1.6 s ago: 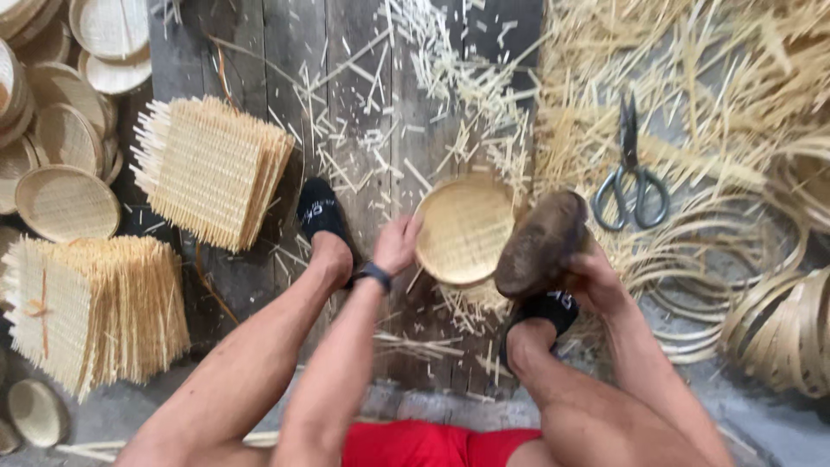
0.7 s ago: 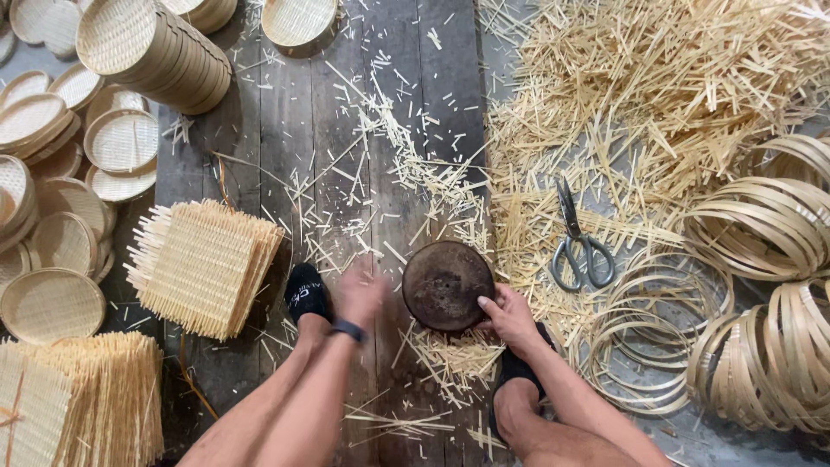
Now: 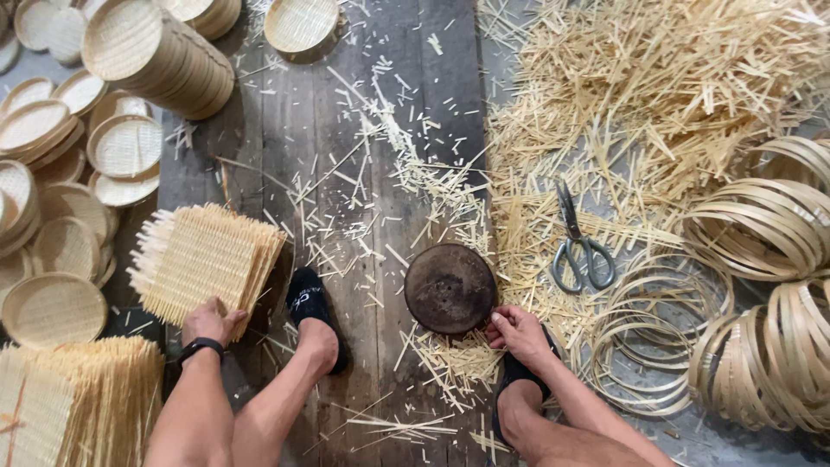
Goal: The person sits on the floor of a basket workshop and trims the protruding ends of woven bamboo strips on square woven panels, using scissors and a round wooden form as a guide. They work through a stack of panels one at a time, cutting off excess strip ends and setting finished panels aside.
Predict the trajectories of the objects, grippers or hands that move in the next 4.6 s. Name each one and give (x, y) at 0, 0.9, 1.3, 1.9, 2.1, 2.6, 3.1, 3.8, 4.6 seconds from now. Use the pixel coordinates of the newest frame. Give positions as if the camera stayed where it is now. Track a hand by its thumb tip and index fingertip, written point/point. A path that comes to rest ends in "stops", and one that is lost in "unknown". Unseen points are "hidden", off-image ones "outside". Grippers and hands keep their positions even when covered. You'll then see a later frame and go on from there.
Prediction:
woven bamboo panel: (200, 263) (202, 262) (194, 262) (268, 203) (447, 286) (447, 294) (437, 305) stops
left hand: (337, 346)/(344, 319) (270, 298)/(230, 291) (240, 294)/(222, 286) (293, 279)/(298, 282) (420, 341)/(425, 333) (403, 299)/(398, 288) (363, 298)/(347, 284) (352, 293)/(346, 281) (533, 419)/(540, 386)
right hand: (495, 315)/(491, 314) (497, 312)/(492, 310) (494, 306)/(488, 307) (507, 296)/(496, 300) (514, 283)/(502, 285) (491, 301)/(494, 293) (662, 307)/(671, 301) outside (628, 416)/(645, 403)

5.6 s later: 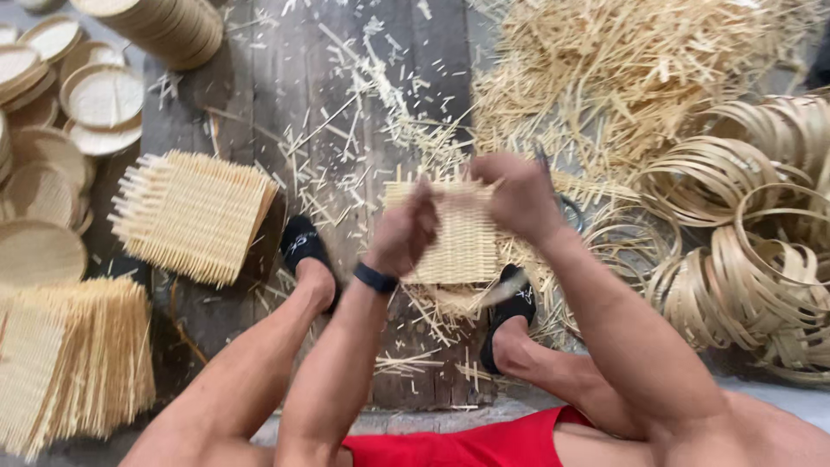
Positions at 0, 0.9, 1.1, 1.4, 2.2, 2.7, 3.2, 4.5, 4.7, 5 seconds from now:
woven bamboo panel: (444, 232) (444, 232) (444, 232) (444, 232) (444, 232) (444, 232) (444, 232) (441, 216) (434, 219) (436, 222)
thin bamboo hoop: (460, 246) (435, 230) (439, 242) (438, 247) (434, 213) (438, 229) (435, 234) (434, 218) stops
left hand: (402, 174)/(427, 197) (376, 180)/(378, 204) (392, 191)/(389, 209) (388, 198)/(393, 218) (371, 216)/(381, 209) (399, 227)/(392, 220) (396, 234)/(389, 228) (425, 180)/(428, 178) (426, 174)/(426, 178) (430, 172)/(429, 177)
right hand: (463, 184)/(470, 177) (497, 183)/(483, 211) (491, 192)/(487, 221) (494, 190)/(486, 217) (489, 203)/(486, 204) (479, 226)/(487, 221) (477, 228)/(482, 225) (415, 251)/(413, 213) (428, 174)/(425, 165) (442, 161)/(437, 169)

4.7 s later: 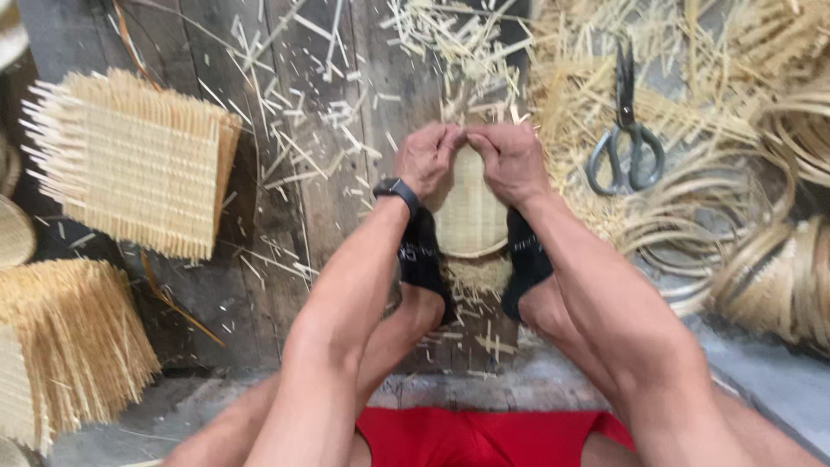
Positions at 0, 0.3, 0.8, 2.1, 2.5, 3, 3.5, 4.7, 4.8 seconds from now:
round dark wooden form: hidden hidden (494, 212) (482, 197) (485, 200) (487, 202) (487, 201) (484, 207) (486, 209)
large metal scissors: (625, 125) (625, 125) (625, 125) (558, 176) (557, 175) (551, 172) (547, 171) (544, 174) (552, 180)
woven bamboo panel: (469, 195) (473, 193) (498, 225) (485, 201) (487, 206) stops
thin bamboo hoop: (469, 195) (472, 193) (494, 218) (482, 200) (484, 203) stops
left hand: (462, 127)/(461, 129) (468, 120)/(465, 123) (478, 250)/(495, 235) (501, 226)/(478, 168) (489, 242)/(497, 176) (510, 226)/(459, 168) (501, 230)/(488, 169) (497, 246)/(512, 188) (493, 248)/(514, 191)
right hand: (467, 139)/(464, 124) (489, 113)/(480, 121) (694, 220)/(687, 215) (573, 191)/(596, 182) (581, 185)/(600, 178) (571, 197)/(606, 178) (581, 185)/(596, 171) stops

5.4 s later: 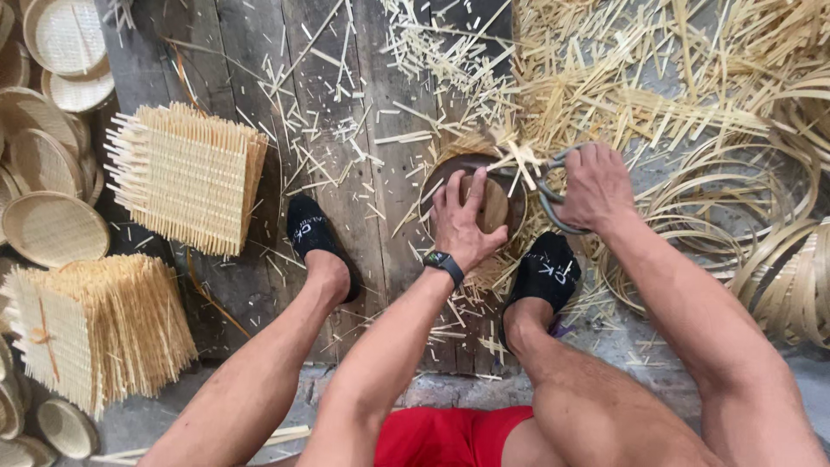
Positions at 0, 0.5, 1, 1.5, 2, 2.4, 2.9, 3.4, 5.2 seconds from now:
round dark wooden form: (475, 202) (471, 203) (473, 203) (474, 208) (474, 209) (473, 213) (479, 221) (474, 222) (511, 204)
large metal scissors: (534, 171) (536, 175) (540, 179) (549, 170) (604, 127) (625, 139) stops
woven bamboo panel: (475, 202) (471, 203) (473, 202) (474, 207) (473, 209) (473, 214) (478, 221) (474, 221) hidden
thin bamboo hoop: (475, 202) (471, 203) (473, 202) (474, 207) (473, 209) (473, 214) (478, 221) (474, 221) hidden
left hand: (501, 230)/(478, 166) (491, 241)/(500, 183) (498, 237)/(499, 184) (485, 249)/(509, 204) (484, 254)/(509, 208) (473, 160)/(463, 155) (483, 163)/(471, 158) (429, 207)/(424, 207) (449, 178)/(446, 185)
right hand: (556, 189)/(587, 170) (568, 181)/(584, 172) (559, 186)/(581, 177) (564, 188)/(588, 170) (596, 157)/(620, 166) (525, 199)/(535, 191) (513, 198)/(520, 200) (515, 218)/(518, 219) (551, 214)/(524, 192)

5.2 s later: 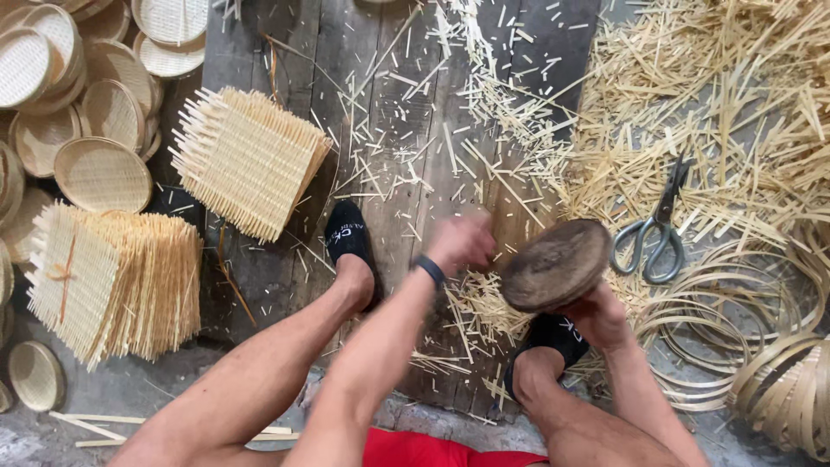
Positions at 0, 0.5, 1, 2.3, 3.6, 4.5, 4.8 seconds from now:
round dark wooden form: (555, 265) (487, 235) (487, 240) hidden hidden hidden hidden
woven bamboo panel: (246, 163) (246, 163) (383, 150) (481, 259) stops
thin bamboo hoop: hidden hidden hidden outside (499, 273) (478, 300) (483, 329)
left hand: (492, 227)/(486, 232) (346, 179)/(326, 153) (391, 215)/(389, 186) (404, 223)/(376, 205) (380, 226)/(412, 238) (412, 222)/(414, 245) (442, 248)/(434, 267)
right hand: (588, 282)/(562, 256) (528, 265)/(520, 270) (559, 255)/(548, 251) outside (649, 283)/(595, 276) (582, 279)/(544, 293) (550, 271)/(554, 307)

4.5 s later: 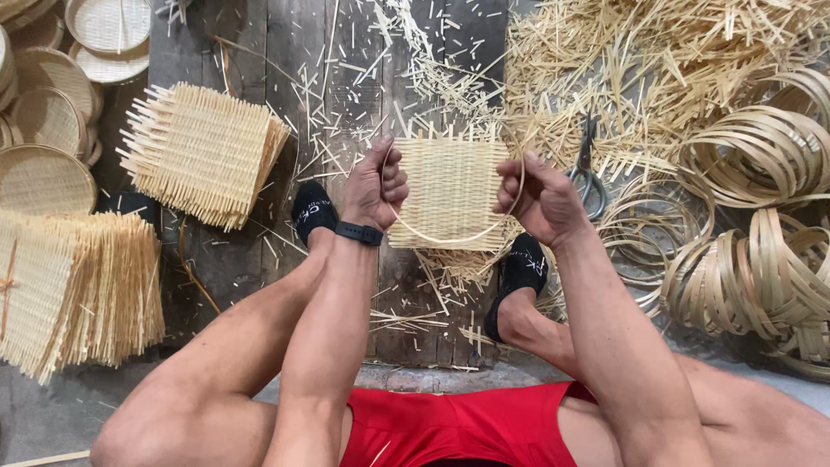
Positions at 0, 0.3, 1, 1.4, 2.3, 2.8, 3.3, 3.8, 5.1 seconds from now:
large metal scissors: (582, 169) (582, 169) (582, 169) (582, 169) (582, 169) (582, 169) (582, 169) (582, 169) (558, 222)
woven bamboo panel: (446, 193) (446, 193) (446, 193) (446, 193) (446, 193) (456, 178) (449, 178) (449, 187) (462, 179)
thin bamboo hoop: (453, 192) (460, 221) (447, 194) (445, 197) (447, 196) (451, 184) (449, 178) (449, 187) (460, 179)
left hand: (387, 134)/(391, 157) (416, 156)/(410, 176) (404, 182)/(401, 174) (401, 187)/(396, 181) (403, 188)/(397, 182) (449, 142)/(450, 137) (446, 136)/(447, 140) (460, 160)/(451, 141) (478, 200)/(469, 147)
right hand: (532, 150)/(504, 169) (506, 157)/(514, 186) (491, 192)/(498, 187) (490, 193)/(495, 188) (489, 192)/(497, 186) (420, 238)/(421, 187) (450, 133)/(447, 123) (501, 104)/(489, 106) (542, 218)/(565, 221)

